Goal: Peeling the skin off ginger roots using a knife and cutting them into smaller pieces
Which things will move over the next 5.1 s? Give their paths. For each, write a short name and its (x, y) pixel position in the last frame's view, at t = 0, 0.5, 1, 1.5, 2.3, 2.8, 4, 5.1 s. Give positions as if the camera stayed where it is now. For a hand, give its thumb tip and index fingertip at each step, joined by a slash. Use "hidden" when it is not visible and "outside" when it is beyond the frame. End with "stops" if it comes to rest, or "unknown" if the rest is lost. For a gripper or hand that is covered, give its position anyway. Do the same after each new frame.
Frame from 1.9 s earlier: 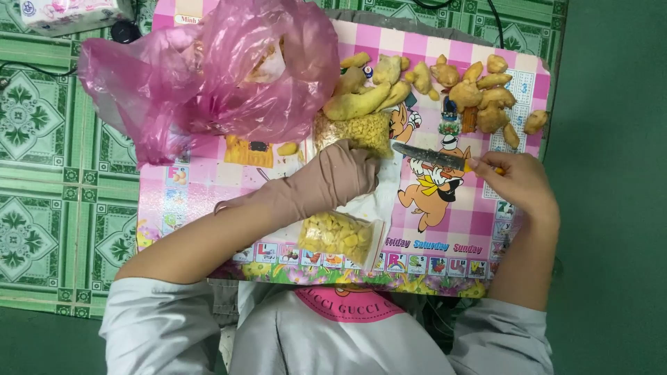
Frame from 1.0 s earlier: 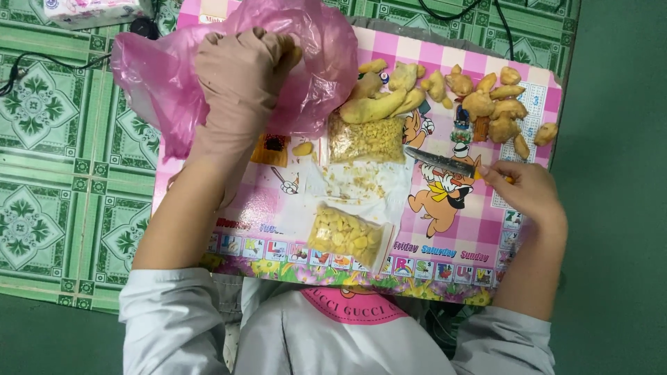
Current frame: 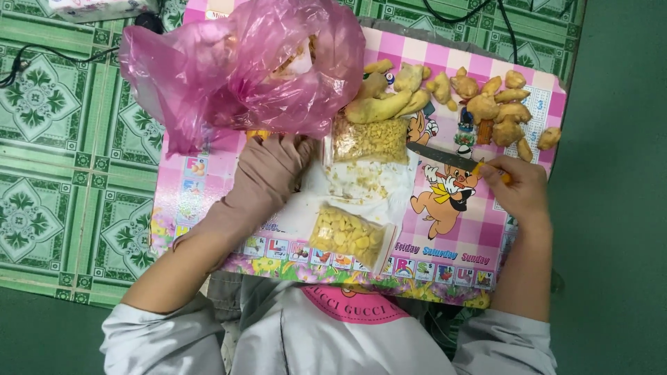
knife with yellow handle: (461, 164) (459, 162) (458, 162) (458, 161) (458, 161) (458, 157) (441, 168) (436, 168)
pink plastic bag: (246, 71) (246, 71) (246, 66) (248, 66) (250, 61) (249, 45) (247, 63) (247, 63)
left hand: (300, 143)/(294, 134) (315, 142)/(300, 140) (300, 146)/(291, 139) (306, 143)/(293, 134) (270, 129)/(249, 94) (242, 35)/(250, 31) (298, 135)/(304, 135) (318, 151)/(293, 153)
right hand: (484, 170)/(488, 165) (480, 169)/(486, 165) (479, 168)/(485, 164) (480, 168)/(486, 164) (480, 167)/(487, 163) (482, 164)/(485, 161) (464, 170)/(473, 169) (458, 169)/(469, 169)

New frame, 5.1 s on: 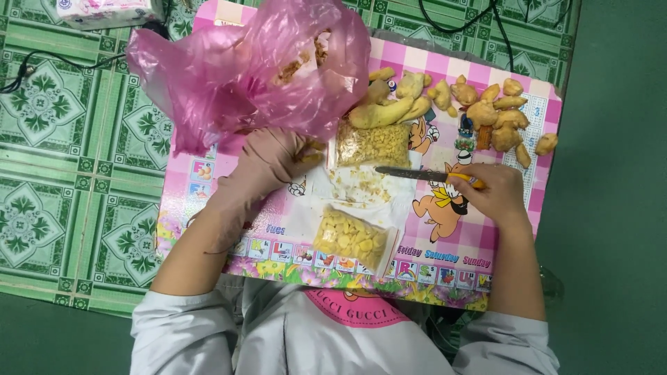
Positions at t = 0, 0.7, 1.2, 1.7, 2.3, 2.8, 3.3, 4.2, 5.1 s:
knife with yellow handle: (430, 176) (432, 176) (433, 173) (439, 165) (443, 158) (441, 157) (438, 158) (464, 147) (472, 144)
pink plastic bag: (252, 73) (256, 70) (255, 75) (263, 72) (268, 65) (257, 68) (261, 66) (187, 97) (255, 50)
left hand: (319, 157)/(294, 159) (268, 109)/(251, 99) (237, 73)/(224, 47) (235, 74)/(235, 64) (249, 79)/(243, 63) (234, 74)/(230, 84) (249, 76)/(238, 92) (277, 177)/(265, 129) (250, 51)/(269, 53)
right hand: (451, 177)/(461, 177) (452, 176)/(461, 176) (453, 178)/(461, 168) (459, 169)/(467, 161) (462, 162)/(468, 161) (461, 160)/(466, 161) (458, 161)/(463, 159) (475, 157)/(482, 149) (475, 171)/(457, 168)

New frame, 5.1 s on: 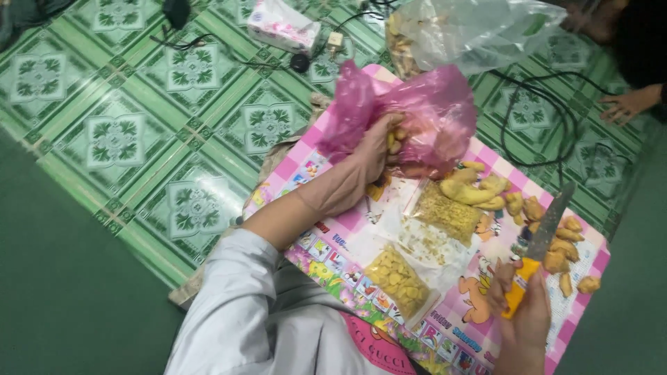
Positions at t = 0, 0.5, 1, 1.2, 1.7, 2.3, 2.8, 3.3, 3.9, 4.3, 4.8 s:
knife with yellow handle: (538, 250) (530, 252) (528, 248) (527, 248) (523, 247) (461, 263) (450, 260) (451, 267) (459, 270) (460, 267) (453, 271)
small ginger piece: hidden (421, 156) (387, 162) (405, 167) (433, 212) (450, 234) (454, 239) (446, 241) (449, 244) (456, 244) (446, 245)
left hand: (398, 116)/(410, 123) (427, 170)/(431, 146) (387, 134)/(386, 142) (419, 165)/(406, 143) (433, 231)/(444, 173) (453, 244)/(474, 218) (455, 251)/(479, 237) (446, 254)/(467, 245) (453, 258)/(475, 251) (463, 257)/(476, 258) (452, 261)/(473, 252)
right hand: (534, 273)/(518, 264) (539, 273)/(513, 268) (531, 267)/(508, 263) (532, 266)/(510, 262) (528, 267)/(503, 263) (482, 282)/(459, 286) (471, 281)/(450, 287) (472, 281)/(451, 282) (478, 284)/(463, 295) (474, 283)/(463, 283) (476, 288)/(454, 296)

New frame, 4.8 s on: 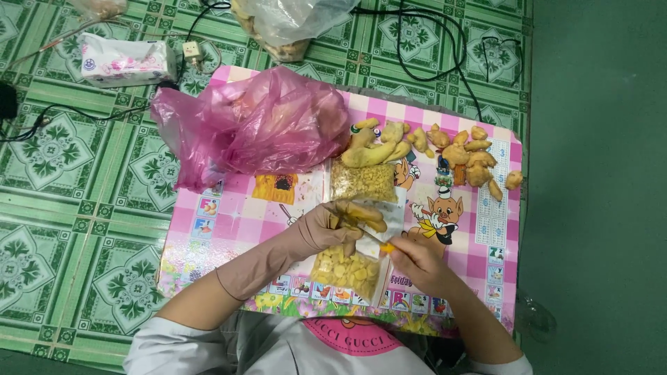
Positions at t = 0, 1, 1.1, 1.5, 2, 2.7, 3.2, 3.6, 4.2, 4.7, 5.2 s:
knife with yellow handle: (373, 239) (375, 238) (378, 241) (377, 243) (377, 243) (364, 236) (361, 237) (367, 232) (388, 217) (395, 205) (387, 214)
small ginger piece: (349, 222) (350, 224) (350, 225) (349, 226) (347, 226) (345, 229) (345, 230) (344, 227) (341, 208) (315, 173) (327, 179)
left hand: (360, 235)/(375, 216) (364, 240)/(379, 222) (364, 241)/(377, 224) (361, 247)/(377, 227) (362, 241)/(379, 227) (358, 242)/(372, 236) (357, 241)/(376, 235) (354, 238)/(380, 212) (339, 230)/(361, 179) (320, 187)/(324, 144) (328, 185)/(338, 152)
right hand: (396, 245)/(385, 260) (392, 249)/(380, 252) (389, 249)/(381, 243) (389, 249)/(381, 253) (391, 247)/(382, 256) (386, 248)/(382, 240) (384, 250)/(385, 237) (387, 248)/(387, 236) (405, 232)/(410, 217) (417, 222)/(413, 206) (407, 228)/(410, 216)

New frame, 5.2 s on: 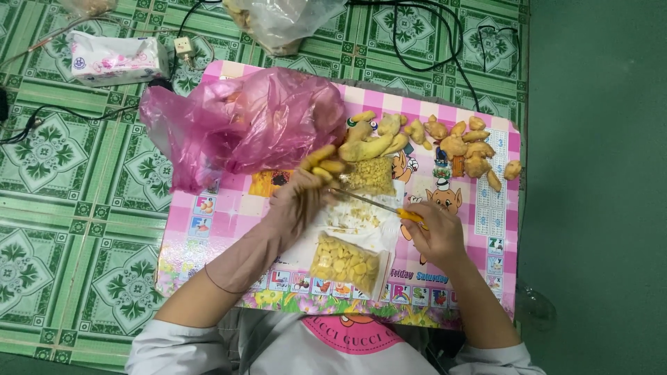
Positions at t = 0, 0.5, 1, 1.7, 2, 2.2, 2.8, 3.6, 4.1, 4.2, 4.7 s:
knife with yellow handle: (384, 207) (385, 210) (386, 210) (376, 223) (370, 227) (373, 226) (377, 222) (376, 229) (384, 227) (375, 230) (374, 234)
small ginger piece: (322, 173) (356, 198) (352, 201) (359, 202) (355, 205) (356, 206) (354, 203) (361, 209) (356, 211) stops
left hand: (322, 179)/(333, 145) (341, 232)/(370, 178) (356, 208)/(377, 195) (347, 218)/(363, 195) (354, 219)/(367, 195) (353, 221)/(364, 194) (356, 217)/(363, 191) (363, 224)/(372, 195) (363, 228)/(364, 202) (365, 216)/(379, 198) (350, 239)/(380, 221)
right hand: (404, 220)/(407, 208) (405, 219)/(404, 209) (404, 221)/(405, 211) (385, 239)/(388, 229) (390, 246)/(383, 256) (388, 241)/(385, 241) (390, 239)/(387, 233) (394, 241)/(390, 253) (399, 242)/(392, 249) (393, 244)/(386, 252) (393, 248)/(382, 255)

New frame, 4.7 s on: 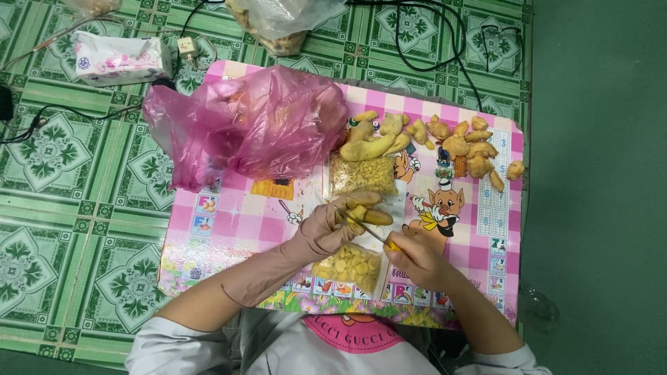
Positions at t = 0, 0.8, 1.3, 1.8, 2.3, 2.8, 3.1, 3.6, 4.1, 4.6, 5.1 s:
knife with yellow handle: (375, 234) (378, 236) (375, 238) (376, 234) (373, 236) (374, 237) (374, 241) (373, 243) (373, 238) (382, 219) (367, 222)
small ginger piece: (356, 214) (355, 223) (353, 225) (352, 228) (352, 230) (358, 226) (356, 232) (356, 231) (358, 226) (339, 207) (288, 171)
left hand: (351, 239)/(381, 222) (365, 237)/(374, 221) (366, 238)/(371, 230) (348, 251)/(362, 231) (355, 243)/(361, 238) (367, 239)/(371, 218) (368, 237)/(367, 232) (368, 240)/(367, 231) (358, 250)/(357, 202) (360, 243)/(357, 205) (297, 167)/(302, 158)
right hand: (394, 249)/(383, 256) (393, 248)/(387, 246) (391, 254)/(386, 255) (388, 250)/(390, 246) (387, 253)/(386, 253) (392, 248)/(386, 252) (387, 253)/(382, 256) (387, 253)/(382, 258) (385, 249)/(384, 250) (392, 233)/(397, 225) (384, 229)/(383, 221)

